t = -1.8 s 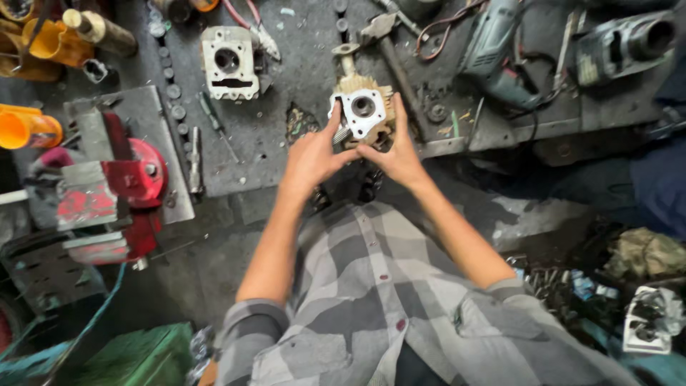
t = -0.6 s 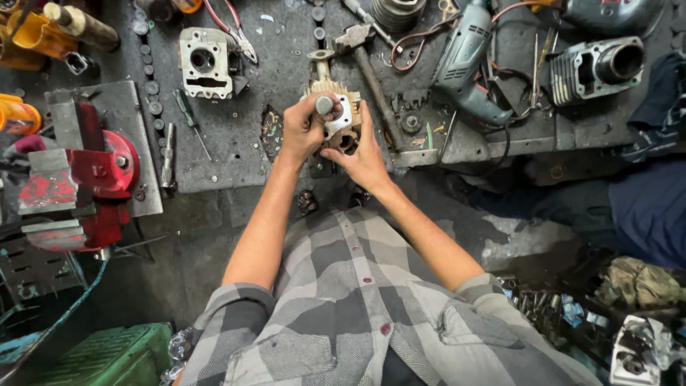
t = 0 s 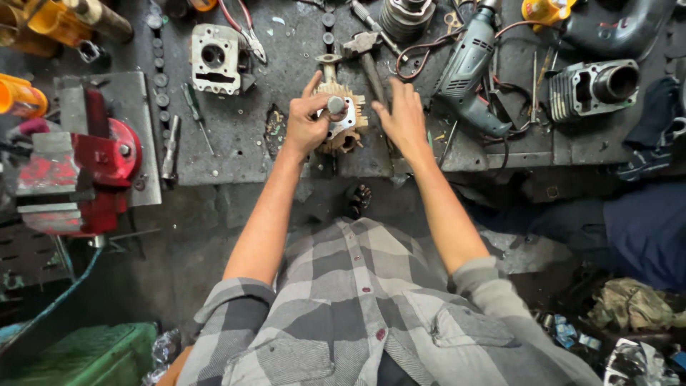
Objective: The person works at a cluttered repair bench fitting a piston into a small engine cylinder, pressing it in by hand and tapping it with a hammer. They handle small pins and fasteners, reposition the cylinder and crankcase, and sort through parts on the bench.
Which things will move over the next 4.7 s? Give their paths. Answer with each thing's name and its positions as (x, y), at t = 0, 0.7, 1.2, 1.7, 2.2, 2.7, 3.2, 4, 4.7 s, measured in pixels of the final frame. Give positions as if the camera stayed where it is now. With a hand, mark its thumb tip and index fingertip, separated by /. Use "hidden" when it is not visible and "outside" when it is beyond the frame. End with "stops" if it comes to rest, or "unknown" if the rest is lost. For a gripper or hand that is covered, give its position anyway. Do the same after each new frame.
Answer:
steel punch: (336, 108) (345, 103) (347, 98) (345, 103) (345, 97) (343, 93) (343, 96) (343, 98) (347, 94)
hammer: (372, 73) (580, 163) (375, 111) (357, 133) (580, 238) (426, 114) (370, 126) (373, 120) (370, 130)
left hand: (328, 111)/(342, 106) (332, 109)/(345, 101) (331, 106)/(347, 98) stops
right hand: (376, 104)/(387, 79) (631, 262)/(666, 223) (380, 161)/(380, 169) (364, 163)/(378, 165) (627, 375)/(608, 323) (409, 176)/(411, 174) (366, 158)/(373, 165) (373, 169)/(377, 183) (370, 170)/(370, 183)

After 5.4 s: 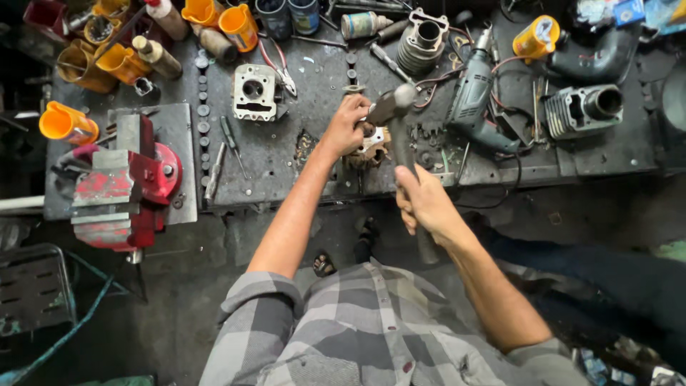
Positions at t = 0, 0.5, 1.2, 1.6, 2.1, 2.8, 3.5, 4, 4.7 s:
tan finned cylinder head: (370, 144) (370, 144) (370, 144) (370, 144) (370, 144) (338, 155) (330, 130) (365, 126) (346, 133)
steel punch: (367, 119) (373, 116) (372, 115) (351, 93) (327, 67) (311, 53) stops
hammer: (399, 134) (570, 117) (554, 145) (398, 148) (416, 130) (415, 106) stops
left hand: (363, 128)/(371, 115) (364, 128)/(375, 115) (363, 126)/(374, 116) (366, 139)/(376, 129) (326, 73)/(316, 73) (282, 132)/(289, 127) (289, 137)/(301, 131) (331, 105)/(352, 106) (293, 108)/(313, 108)
right hand: (396, 169)/(398, 180) (473, 149)/(457, 167) (472, 174)/(461, 160) (395, 186)/(393, 191) (415, 151)/(426, 143) (376, 132)/(374, 120) (359, 110)/(335, 112) (394, 112)/(376, 102) (391, 110)/(378, 104)

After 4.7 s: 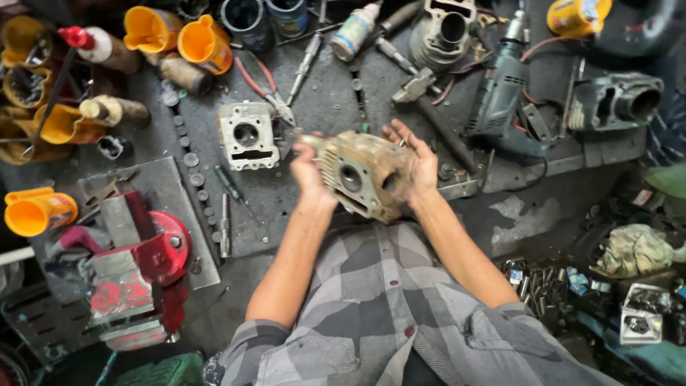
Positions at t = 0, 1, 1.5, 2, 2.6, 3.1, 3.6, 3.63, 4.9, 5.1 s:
tan finned cylinder head: (364, 174) (348, 126) stops
small metal valve guide: hidden (409, 187) (390, 199) (391, 183) (399, 188) (380, 212) (371, 209) (370, 209) hidden hidden
left hand: (296, 141)/(318, 136) (393, 187)/(397, 170) (376, 195)/(378, 188) (378, 178)/(380, 169) (392, 193)/(388, 199) (371, 215)/(368, 225) (362, 206)/(364, 223) (362, 206)/(364, 223) (303, 199)/(296, 194) (186, 197)/(181, 195)
right hand: (410, 133)/(393, 122) (396, 201)/(407, 172) (366, 210)/(392, 193) (371, 191)/(394, 178) (388, 196)/(398, 181) (376, 224)/(379, 207) (380, 218)/(376, 207) (380, 218)/(375, 206) (372, 201)/(362, 180) (376, 192)/(366, 181)

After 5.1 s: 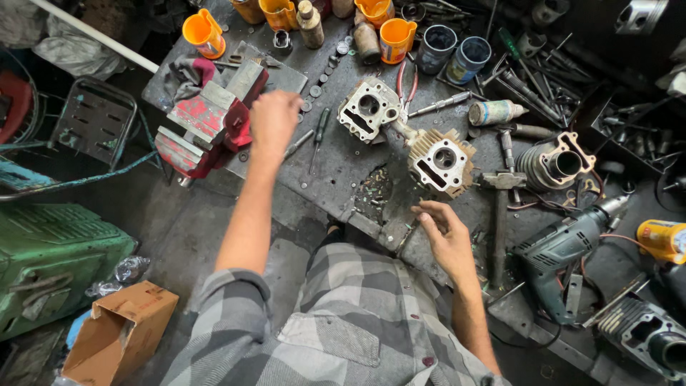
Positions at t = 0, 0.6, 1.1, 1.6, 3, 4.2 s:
tan finned cylinder head: (441, 162) (441, 162) (439, 163) (420, 196) (440, 196) (438, 195)
left hand: (301, 100)/(298, 97) (352, 138)/(356, 133) (405, 131)/(417, 131) (393, 210)/(401, 206) (395, 187)/(395, 168) (425, 204)/(432, 195)
right hand: (422, 215)/(421, 203) (431, 222)/(426, 216) (451, 259)/(443, 252) (467, 238)/(461, 231) (458, 229)/(449, 220) (480, 242)/(471, 236)

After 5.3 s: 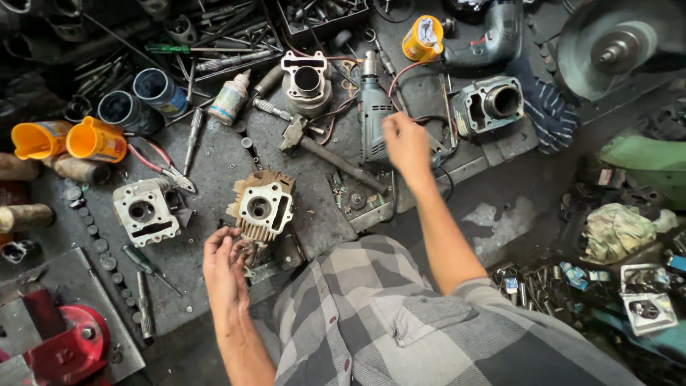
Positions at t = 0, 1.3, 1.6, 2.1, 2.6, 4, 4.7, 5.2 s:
tan finned cylinder head: (260, 209) (260, 209) (260, 209) (260, 209) (260, 209) (260, 209) (263, 206) (273, 196)
long thin metal file: hidden (433, 101) (403, 98) (384, 147) (401, 55) stops
scraper with dark round handle: (268, 80) (268, 80) (268, 80) (268, 80) (268, 80) hidden (306, 133) (305, 190)
left hand: (227, 239)/(227, 230) (228, 209)/(230, 202) (232, 211)/(235, 204) (228, 214)/(231, 208) (228, 210)/(230, 204) (211, 234)/(214, 226) (266, 228)/(236, 206) (291, 219)/(257, 216)
right hand: (386, 124)/(387, 124) (386, 111)/(397, 82) (384, 107)/(364, 100) (370, 149)/(387, 167) (441, 85)/(456, 64) (258, 81)/(261, 81) (309, 110)/(307, 101) (304, 203)/(288, 186)

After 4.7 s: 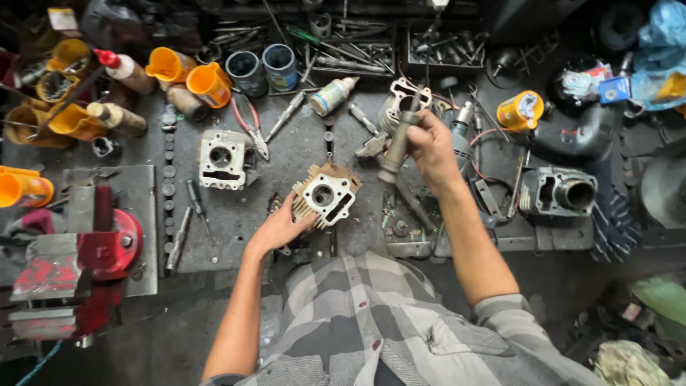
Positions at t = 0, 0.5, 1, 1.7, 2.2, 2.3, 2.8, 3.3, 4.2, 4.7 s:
tan finned cylinder head: (325, 195) (335, 192) stops
scraper with dark round handle: (398, 148) (375, 195) (371, 197) (367, 194) (369, 191) (366, 181) (368, 183) (402, 155) (417, 62) (366, 80)
left hand: (316, 216)/(295, 187) (340, 218)/(307, 203) (341, 223)/(312, 208) (340, 223)/(314, 209) (340, 223)/(310, 207) (340, 222)/(313, 204) (339, 221)/(314, 205) (335, 219)/(312, 194) (331, 210)/(306, 188) (329, 211)/(306, 187)
right hand: (411, 129)/(410, 122) (369, 207)/(361, 186) (362, 203)/(354, 188) (364, 199)/(362, 183) (366, 203)/(360, 183) (365, 201)/(361, 182) (365, 197)/(361, 175) (398, 164)/(395, 156) (412, 74)/(456, 51) (371, 92)/(391, 47)

